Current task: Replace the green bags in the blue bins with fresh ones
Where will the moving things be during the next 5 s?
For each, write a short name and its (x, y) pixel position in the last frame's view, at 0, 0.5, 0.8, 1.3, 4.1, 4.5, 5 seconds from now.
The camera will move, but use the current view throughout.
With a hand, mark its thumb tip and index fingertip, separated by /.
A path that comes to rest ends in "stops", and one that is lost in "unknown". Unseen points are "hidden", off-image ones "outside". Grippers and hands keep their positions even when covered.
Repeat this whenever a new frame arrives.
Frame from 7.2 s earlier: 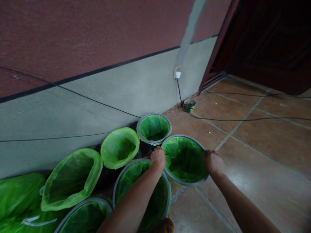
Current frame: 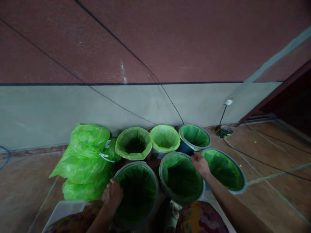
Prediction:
small bin with green liner: (136, 193) (136, 188) (137, 187) (138, 187) (134, 203) (135, 202) (131, 209)
gray plastic bin ring: (136, 193) (136, 187) (137, 186) (137, 187) (133, 202) (134, 202) (128, 208)
left hand: (119, 188)/(114, 183) (119, 185)/(113, 180) (120, 184)/(113, 178) (121, 184)/(115, 177) (103, 201)/(108, 201) (105, 204)/(108, 201) (99, 208)/(96, 208)
right hand: (192, 158)/(193, 154) (185, 148)/(185, 146) (184, 149)/(184, 148) (174, 147)/(173, 147) (158, 199)/(160, 194) (157, 198)/(161, 193) (152, 200)/(156, 199)

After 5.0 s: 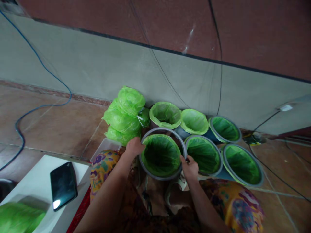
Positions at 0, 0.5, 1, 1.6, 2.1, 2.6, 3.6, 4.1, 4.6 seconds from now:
gray plastic bin ring: (163, 153) (139, 111) (141, 112) (141, 111) stops
left hand: (145, 145)/(142, 145) (119, 121)/(117, 125) (122, 119)/(120, 122) (122, 117)/(120, 121) (123, 117)/(121, 120) (124, 115)/(122, 119) (126, 115)/(123, 117) stops
right hand: (182, 155)/(182, 157) (145, 164)/(143, 161) (146, 164)/(145, 163) (141, 150)/(143, 149) (140, 150)/(145, 148) (147, 145)/(145, 144) (164, 139)/(163, 137) (162, 142)/(162, 138) unknown

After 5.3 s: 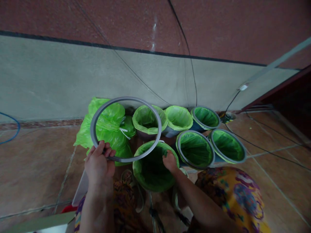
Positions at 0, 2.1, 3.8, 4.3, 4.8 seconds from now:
gray plastic bin ring: (126, 129) (132, 129) (130, 130) (129, 130) (135, 132)
left hand: (108, 141)/(101, 148) (111, 141)/(108, 145) (108, 140)/(106, 146) (108, 140)/(106, 145) (112, 139)/(109, 144)
right hand: (165, 156)/(167, 151) (165, 171)/(166, 169) (147, 168)/(146, 169) unknown

